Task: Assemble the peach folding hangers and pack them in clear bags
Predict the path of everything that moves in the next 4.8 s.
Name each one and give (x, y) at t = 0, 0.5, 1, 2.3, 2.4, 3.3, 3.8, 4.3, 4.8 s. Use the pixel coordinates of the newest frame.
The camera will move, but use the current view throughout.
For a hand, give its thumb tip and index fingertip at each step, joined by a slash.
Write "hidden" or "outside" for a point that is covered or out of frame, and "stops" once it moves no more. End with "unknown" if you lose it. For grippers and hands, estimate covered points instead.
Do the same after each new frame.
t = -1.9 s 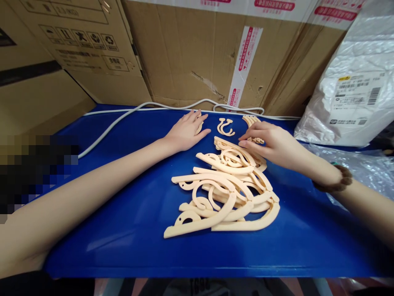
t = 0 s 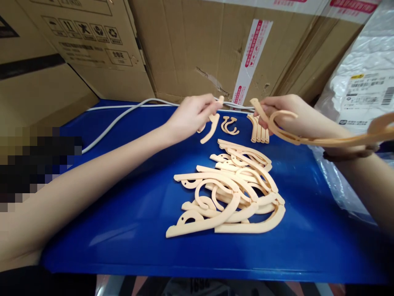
peach hanger arm: (268, 121) (276, 122) (259, 113) (250, 111) (250, 112) (250, 112) (248, 111) (248, 108) (246, 108)
peach hanger arm: (351, 141) (354, 126) (274, 153) (209, 119) (209, 120) (216, 124) (216, 123) (220, 127) (216, 125)
peach hanger hook: (275, 117) (282, 100) (287, 98) (226, 128) (226, 129) (236, 130) (237, 129) (250, 132) (244, 131)
small peach hanger clip: (213, 123) (192, 115) hidden hidden hidden hidden hidden hidden hidden
small peach hanger clip: hidden hidden (291, 151) (205, 136) (205, 137) (219, 140) (219, 139) (225, 144) (226, 141)
left hand: (221, 104)/(212, 116) (195, 109)/(194, 113) (214, 104)/(213, 115) (229, 133)/(236, 122) (229, 133)/(237, 123) (237, 131)/(244, 121) (237, 130)/(242, 123) (236, 134)/(240, 129) (237, 125)/(244, 134)
right hand: (253, 118)/(256, 124) (274, 100)/(258, 117) (276, 94)/(272, 104) (251, 110)/(243, 118) (252, 112)/(244, 120) (252, 114)/(251, 107) (252, 119)/(250, 108) (252, 115)/(251, 106) (250, 113)/(251, 112)

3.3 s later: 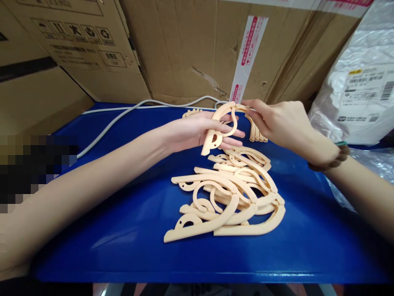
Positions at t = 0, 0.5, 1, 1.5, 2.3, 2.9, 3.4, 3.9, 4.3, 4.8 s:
peach hanger arm: (247, 111) (245, 110) (245, 107) (243, 107) (241, 110) (273, 118) (269, 127) stops
peach hanger arm: (214, 123) (213, 123) (218, 126) (213, 125) (212, 124) (209, 115) (211, 119) stops
peach hanger hook: (233, 129) (235, 128) (248, 131) (242, 130) (234, 131) (221, 120) (224, 122) stops
left hand: (234, 131)/(242, 120) (234, 129)/(240, 122) (233, 134)/(238, 129) (234, 124)/(242, 134) (234, 133)/(244, 131) (218, 135)/(229, 124) (221, 137)/(230, 127) stops
right hand: (249, 112)/(248, 106) (249, 117)/(248, 106) (250, 114)/(249, 105) (248, 112)/(248, 111) (248, 121)/(245, 112) (270, 113)/(272, 117) (264, 118)/(269, 122) (259, 121)/(268, 124) (258, 124)/(266, 119) (256, 124)/(263, 118)

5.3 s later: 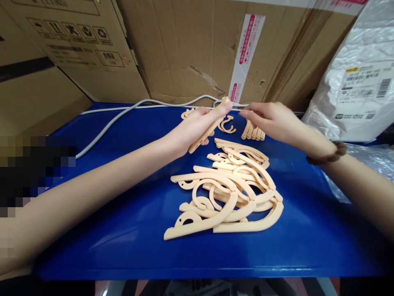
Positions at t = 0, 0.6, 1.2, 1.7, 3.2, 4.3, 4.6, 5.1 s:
peach hanger arm: (209, 128) (245, 100) (247, 102) (271, 121) (250, 97) (273, 98) (271, 122) (274, 123)
peach hanger hook: (216, 120) (206, 119) (221, 128) (215, 107) (215, 127) stops
small peach hanger clip: hidden hidden hidden (289, 141) (210, 112) (203, 112) (197, 123) hidden
left hand: (231, 102)/(222, 120) (218, 89)/(218, 108) (227, 103)/(216, 126) (215, 101)/(219, 109) (220, 98)/(225, 104) (212, 99)/(211, 107) (203, 115)/(199, 108) (204, 125)/(204, 112)
right hand: (242, 113)/(242, 119) (247, 102)/(248, 108) (255, 105)/(248, 103) (260, 105)/(260, 117) (255, 95)/(257, 102) (264, 92)/(264, 92) (270, 124)/(270, 119) (278, 128)/(283, 125)

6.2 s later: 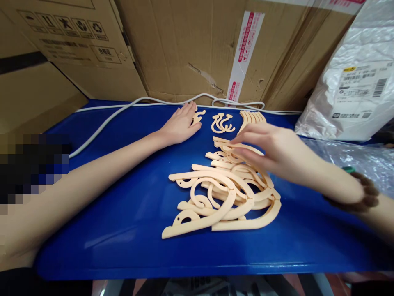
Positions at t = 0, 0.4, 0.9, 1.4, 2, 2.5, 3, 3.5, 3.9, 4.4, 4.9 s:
peach hanger arm: (203, 174) (204, 171) (233, 109) (241, 100) (264, 111) (272, 95) (302, 56) (253, 80) (243, 108) (251, 120) (265, 111)
peach hanger arm: (204, 222) (203, 221) (224, 186) (258, 156) (317, 157) (278, 142) (266, 119) (208, 98) (202, 113) stops
peach hanger hook: (193, 188) (193, 187) (206, 145) (244, 137) (346, 93) (368, 84) (352, 107) (232, 96) (224, 121) (223, 121) (214, 118)
small peach hanger clip: hidden (187, 174) (218, 100) (215, 125) (196, 111) (192, 122) hidden hidden hidden hidden hidden
small peach hanger clip: (184, 215) (184, 215) (208, 187) (242, 155) (341, 161) (285, 162) (255, 137) (212, 110) (201, 126) (202, 133) hidden
left hand: (200, 123)/(195, 104) (199, 108)/(201, 93) (222, 104)/(227, 102) (223, 101)/(218, 111) (203, 93)/(197, 103) (194, 112)/(181, 118) (232, 95)/(233, 117) (222, 97)/(229, 103) (217, 122)/(232, 108) (227, 127)/(231, 118) (220, 130)/(219, 121)
right hand: (237, 148)/(232, 147) (197, 167)/(204, 169) (232, 107)/(226, 100) (244, 101)/(242, 103) (249, 95)/(243, 108) (264, 85)/(249, 85) (315, 45)/(303, 39) (265, 85)/(276, 71) (234, 107)/(236, 100) (235, 103)/(232, 109) (245, 96)/(245, 104)

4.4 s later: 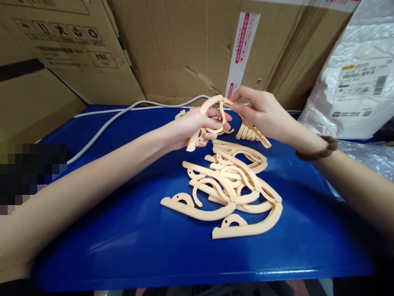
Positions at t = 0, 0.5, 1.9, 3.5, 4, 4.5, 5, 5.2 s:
peach hanger arm: (249, 121) (264, 111) hidden hidden (267, 128) stops
peach hanger arm: (201, 118) (202, 117) (224, 122) (286, 59) (254, 80) (229, 106) (246, 96) (256, 84)
peach hanger hook: (222, 123) (212, 120) (206, 126) stops
small peach hanger clip: (200, 136) hidden (215, 139) (262, 130) (202, 117) (198, 124) (195, 105) (200, 120)
left hand: (225, 130)/(229, 120) (218, 132)/(217, 123) (216, 99)/(215, 112) (216, 115)/(212, 115) (221, 92)/(223, 105) (222, 105)/(220, 114) (203, 86)/(200, 98) (207, 104)/(203, 111)
right hand: (233, 104)/(230, 110) (243, 97)/(243, 105) (218, 104)/(224, 124) (303, 40)/(282, 60) (261, 80)/(259, 75) (239, 111)/(232, 113) (246, 93)/(241, 103) (258, 90)/(254, 94)

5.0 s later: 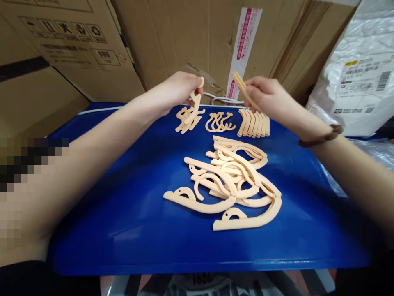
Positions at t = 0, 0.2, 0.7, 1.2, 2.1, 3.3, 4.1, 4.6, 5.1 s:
peach hanger arm: (246, 92) (256, 81) (280, 117) (274, 125) (270, 126) hidden (270, 128) stops
small peach hanger clip: (196, 102) (201, 118) (198, 126) hidden hidden hidden hidden hidden hidden
peach folding hanger: hidden hidden hidden hidden hidden (246, 145) (304, 110) (302, 100) (211, 84)
small peach hanger clip: hidden hidden hidden hidden hidden (222, 110) (198, 111) (198, 123) hidden
left hand: (204, 83)/(201, 95) (208, 101)/(204, 109) (207, 120)/(204, 109) (225, 125)/(228, 111) (235, 133)/(238, 128) (232, 105)/(234, 113) (207, 110)/(203, 103) (205, 113)/(196, 94) (221, 104)/(223, 98)
right hand: (247, 90)/(242, 100) (259, 87)/(255, 91) (283, 121)/(281, 116) (278, 126)/(270, 120) (282, 126)/(270, 122) (242, 108)/(239, 95) (258, 85)/(247, 94) (275, 66)/(263, 66) (240, 109)/(242, 96)

